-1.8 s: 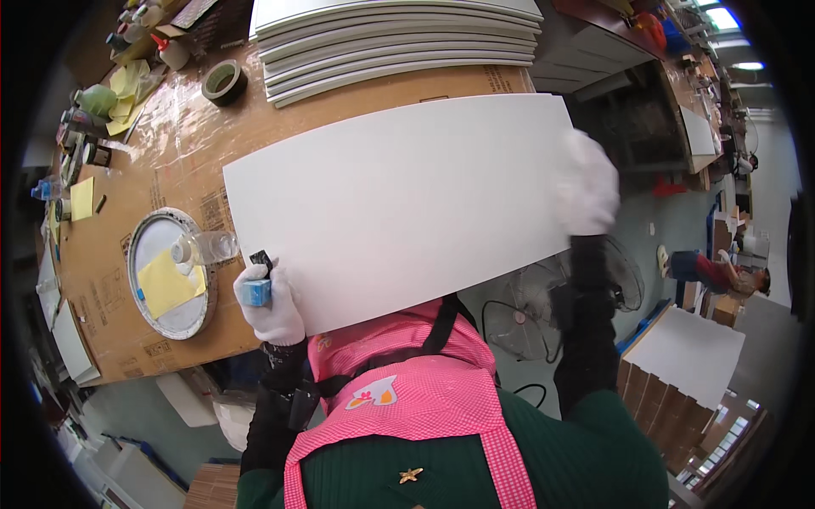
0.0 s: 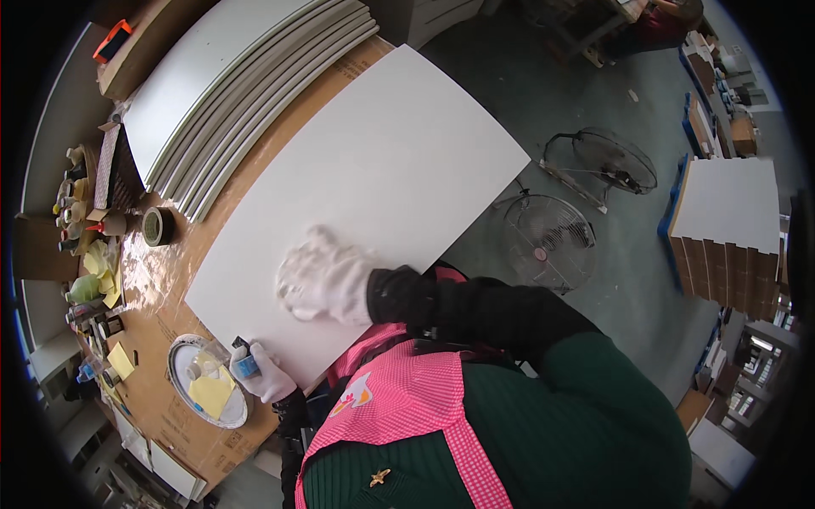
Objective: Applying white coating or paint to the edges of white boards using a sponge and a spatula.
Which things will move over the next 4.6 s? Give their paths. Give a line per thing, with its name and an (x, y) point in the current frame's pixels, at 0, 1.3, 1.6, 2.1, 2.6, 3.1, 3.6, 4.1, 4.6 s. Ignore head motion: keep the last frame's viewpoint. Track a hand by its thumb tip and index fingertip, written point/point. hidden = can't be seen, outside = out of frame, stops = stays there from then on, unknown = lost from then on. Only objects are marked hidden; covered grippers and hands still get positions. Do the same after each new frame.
white cloth rag: (312, 274) (342, 178) stops
small blue bottle: (244, 365) (274, 301) (280, 336) stops
small dark spatula blade: (241, 345) (460, 224) (537, 157) (525, 156) (522, 158) (523, 157) (524, 154) (517, 162) (516, 161)
left hand: (254, 346)/(245, 347) (302, 288)/(297, 284) (290, 318)/(281, 317) stops
right hand: (298, 303)/(298, 295) (463, 213)/(448, 202) (545, 170)/(534, 169) (536, 160)/(532, 177) (534, 162)/(532, 177) (533, 162)/(532, 175) (533, 157)/(537, 170) (530, 163)/(532, 179) (526, 167)/(530, 176)

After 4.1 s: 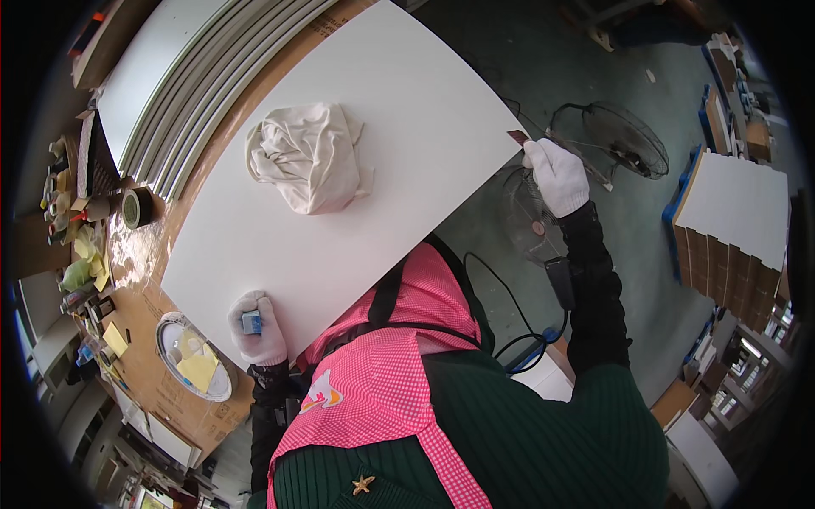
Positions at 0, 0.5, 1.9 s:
small dark spatula blade: (518, 137) (518, 136) (411, 239)
right hand: (533, 140)/(534, 158) (529, 145)/(533, 155) (425, 244)/(439, 247)

